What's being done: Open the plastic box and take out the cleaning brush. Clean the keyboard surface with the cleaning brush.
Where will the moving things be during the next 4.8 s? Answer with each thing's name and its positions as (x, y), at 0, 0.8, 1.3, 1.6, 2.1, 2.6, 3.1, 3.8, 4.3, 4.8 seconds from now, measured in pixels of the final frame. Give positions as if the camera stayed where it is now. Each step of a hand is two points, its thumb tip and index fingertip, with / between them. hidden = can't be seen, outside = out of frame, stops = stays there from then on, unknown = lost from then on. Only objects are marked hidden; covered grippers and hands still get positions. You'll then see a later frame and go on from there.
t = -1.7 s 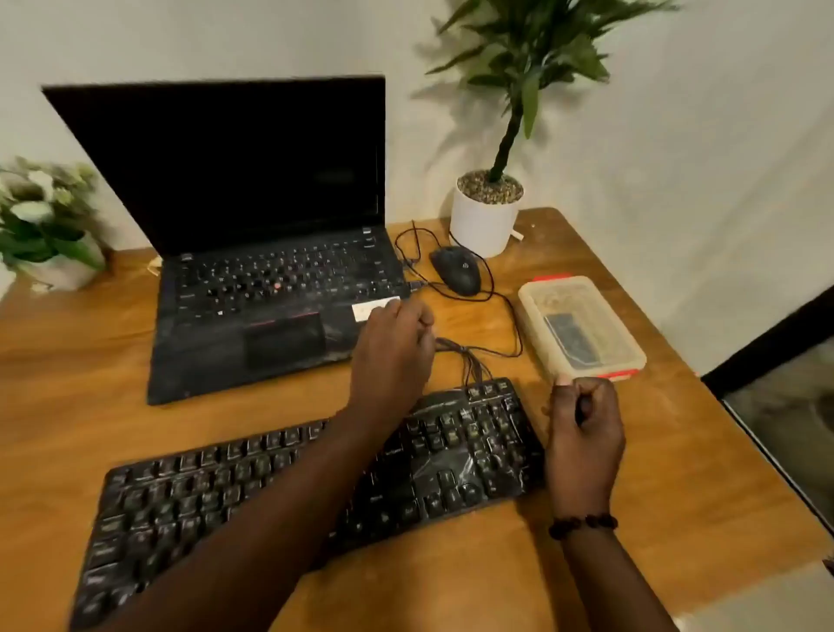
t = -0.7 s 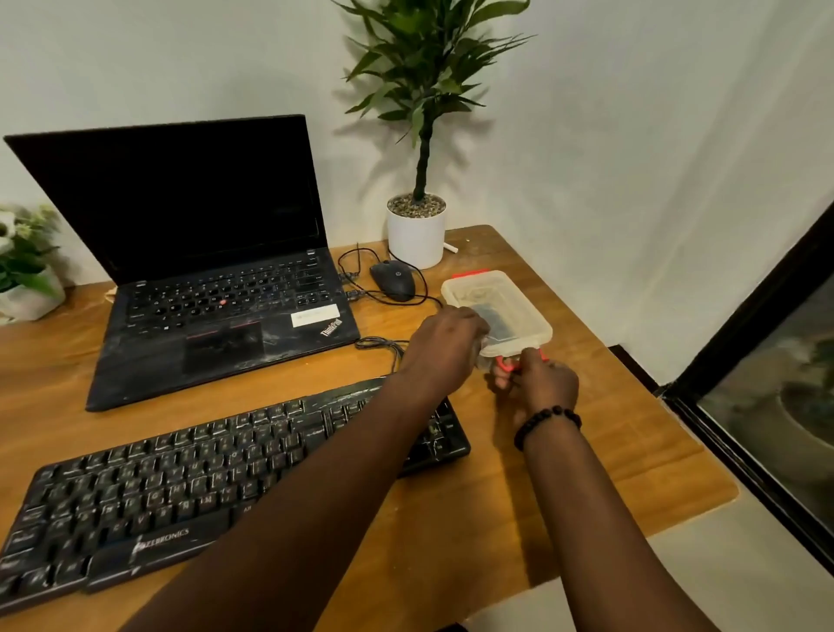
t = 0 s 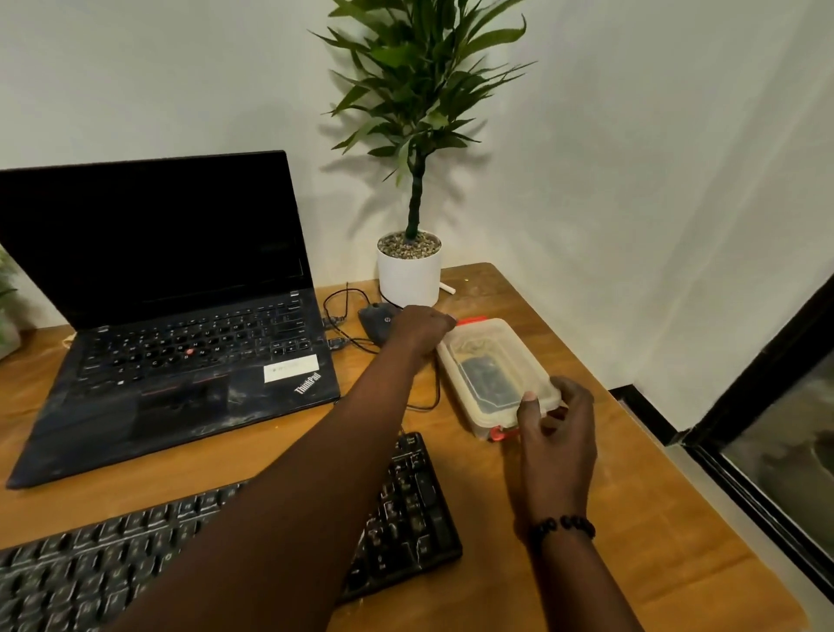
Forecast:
translucent plastic lid: (498, 369) (499, 362) (623, 376) (621, 464) (616, 480) stops
plastic box with red latches: (495, 382) (496, 377) (496, 380) (494, 381) (492, 382) (476, 373) (500, 374) stops
black cleaning brush: (489, 382) (489, 382) (489, 382) (489, 382) (489, 382) (476, 370) (466, 395) (448, 568) (505, 496) (428, 403)
left hand: (457, 316)/(448, 324) (435, 321)/(424, 324) (461, 355)/(434, 345) (478, 391)/(454, 391) (472, 395)/(459, 397) (469, 395)/(459, 395) (427, 323)/(446, 369) (431, 465)/(444, 497) (348, 609)/(315, 443) (344, 614)/(325, 457)
right hand: (530, 392)/(557, 373) (548, 373)/(558, 372) (651, 427)/(674, 390) (570, 511)/(584, 466) (572, 415)/(568, 402) (471, 393)/(496, 376) (473, 383)/(450, 389) (433, 621)/(424, 544) (475, 506)/(493, 462) (400, 424)/(430, 386)

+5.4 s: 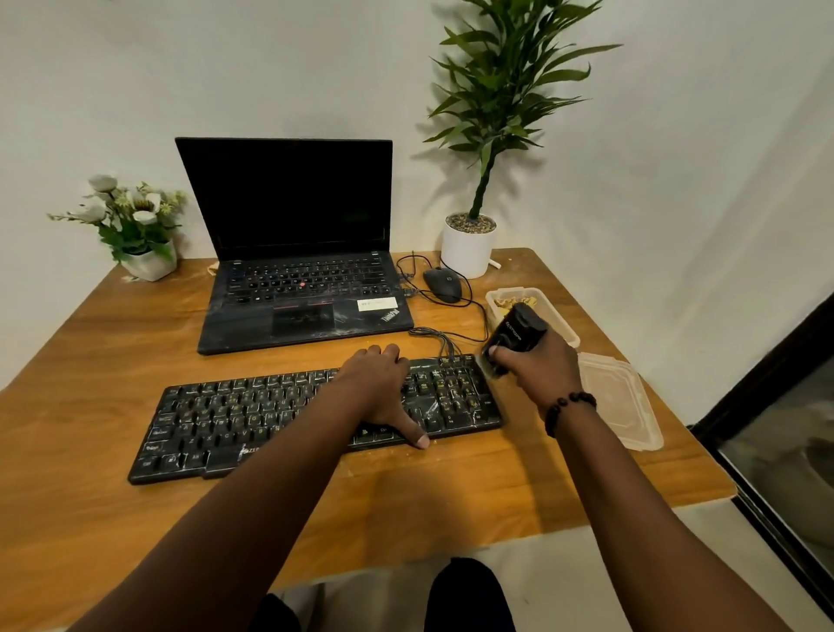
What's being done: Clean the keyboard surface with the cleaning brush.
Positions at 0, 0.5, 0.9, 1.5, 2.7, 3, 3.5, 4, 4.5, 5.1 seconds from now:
black cleaning brush: (513, 336) (508, 375) (495, 352) (507, 396) (507, 397) (500, 401) (518, 400) (489, 390) (465, 403) (473, 389)
right hand: (489, 353)/(508, 327) (490, 393)/(502, 369) (478, 374)/(495, 345) (486, 410)/(503, 383) (485, 415)/(503, 384) (479, 426)/(496, 390) (495, 418)/(518, 393) (470, 411)/(491, 382) (449, 418)/(469, 387) (456, 404)/(473, 371)

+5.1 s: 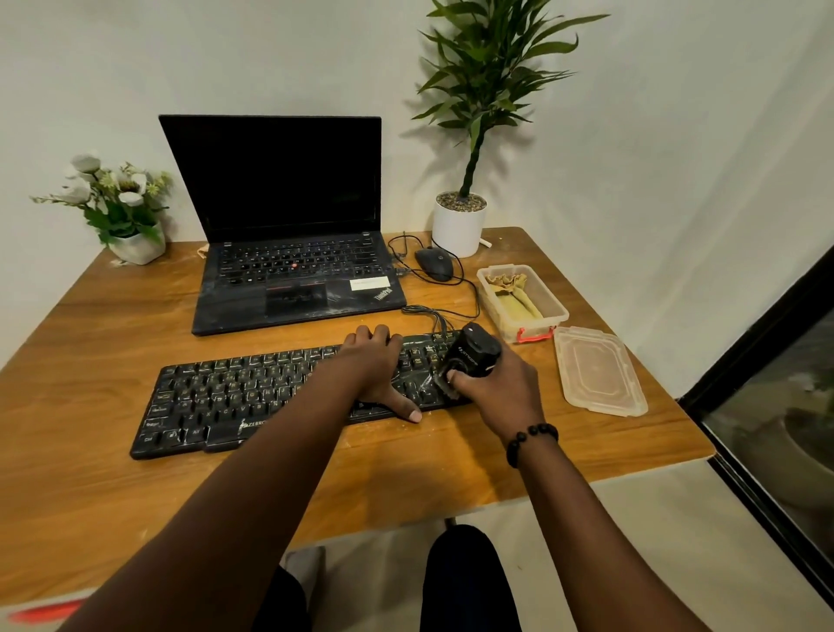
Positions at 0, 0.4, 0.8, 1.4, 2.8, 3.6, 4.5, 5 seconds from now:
black cleaning brush: (465, 360) (463, 349) (458, 346) (452, 334) (442, 323) (448, 314) (468, 312) (482, 335)
right hand: (450, 375)/(465, 343) (452, 369)/(463, 334) (447, 366)/(457, 329) (440, 352)/(454, 318) (429, 341)/(444, 313) (438, 332)/(449, 301) (454, 331)/(470, 310) (467, 355)/(481, 338)

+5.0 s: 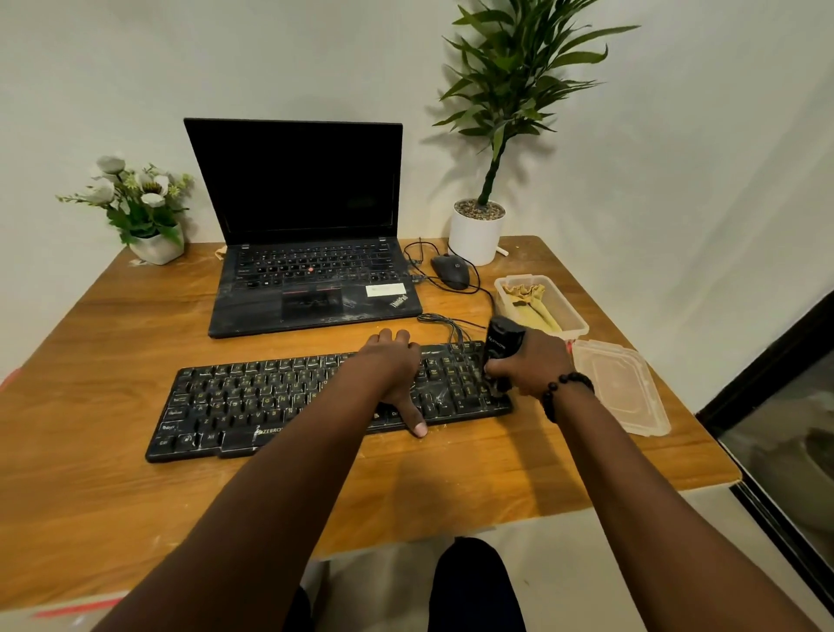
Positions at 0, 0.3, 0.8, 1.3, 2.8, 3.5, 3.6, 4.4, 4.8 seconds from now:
black cleaning brush: (500, 348) (500, 354) (496, 350) (503, 371) (475, 376) (457, 365) (441, 372) (435, 370) (427, 368)
left hand: (422, 434)/(412, 349) (421, 433)/(413, 347) (424, 432)/(415, 343) (397, 431)/(388, 338) (402, 441)/(386, 356) stops
right hand: (485, 368)/(499, 351) (483, 369)/(496, 342) (476, 369)/(494, 345) (482, 383)/(503, 361) (453, 392)/(471, 365) (436, 381)/(455, 348) (423, 387)/(443, 354) (419, 391)/(431, 352) (419, 393)/(423, 352)

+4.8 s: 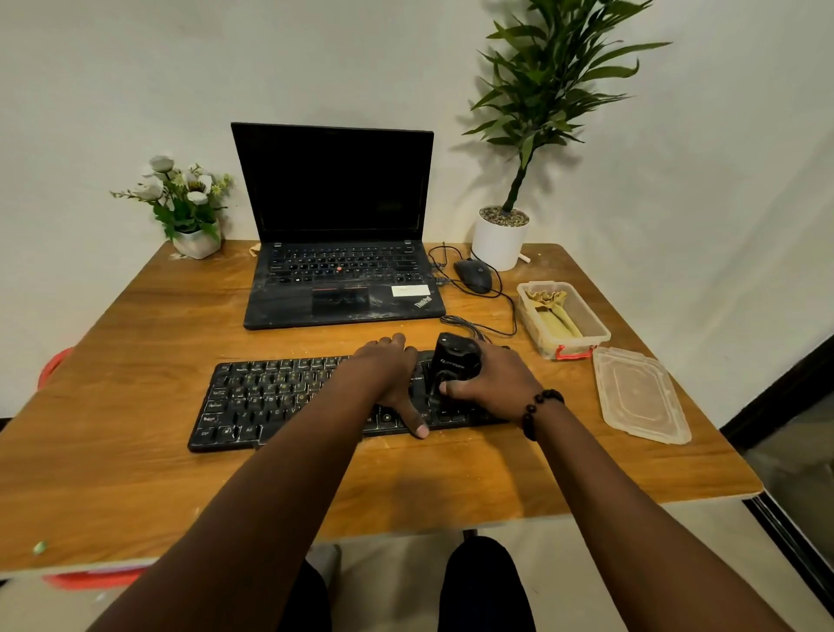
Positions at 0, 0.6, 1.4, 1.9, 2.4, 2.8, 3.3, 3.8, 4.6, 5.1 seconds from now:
black cleaning brush: (452, 365) (446, 361) (443, 338) (456, 327) (452, 333) (473, 320) (480, 351) (476, 342) (460, 333) (458, 331)
right hand: (444, 389)/(449, 350) (440, 383)/(438, 345) (438, 359)/(439, 323) (451, 346)/(454, 315) (443, 351)/(450, 318) (462, 336)/(478, 309) (460, 366)/(483, 349) (456, 358)/(476, 339) (445, 352)/(463, 328) (441, 351)/(460, 328)

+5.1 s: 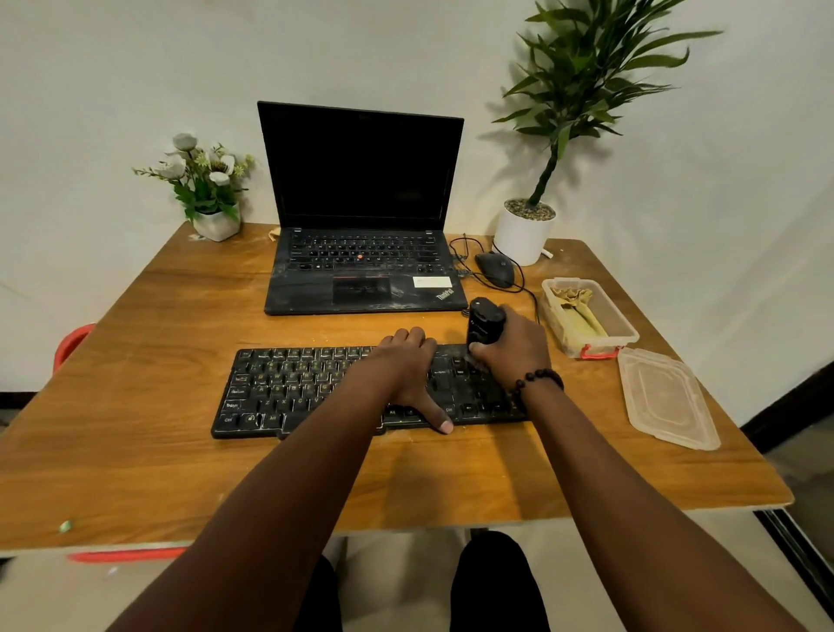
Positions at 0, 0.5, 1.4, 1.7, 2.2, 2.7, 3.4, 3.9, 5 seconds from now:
black cleaning brush: (485, 326) (500, 360) (463, 334) (469, 361) (482, 385) (463, 392) (434, 372) (448, 357) (437, 362)
left hand: (447, 430)/(435, 340) (448, 429)/(434, 338) (417, 447)/(396, 354) stops
right hand: (467, 346)/(487, 322) (480, 373)/(495, 354) (445, 343)/(467, 323) (449, 373)/(472, 364) (457, 397)/(480, 374) (442, 405)/(459, 379) (420, 398)/(435, 371) (445, 377)/(448, 346) (427, 388)/(432, 353)

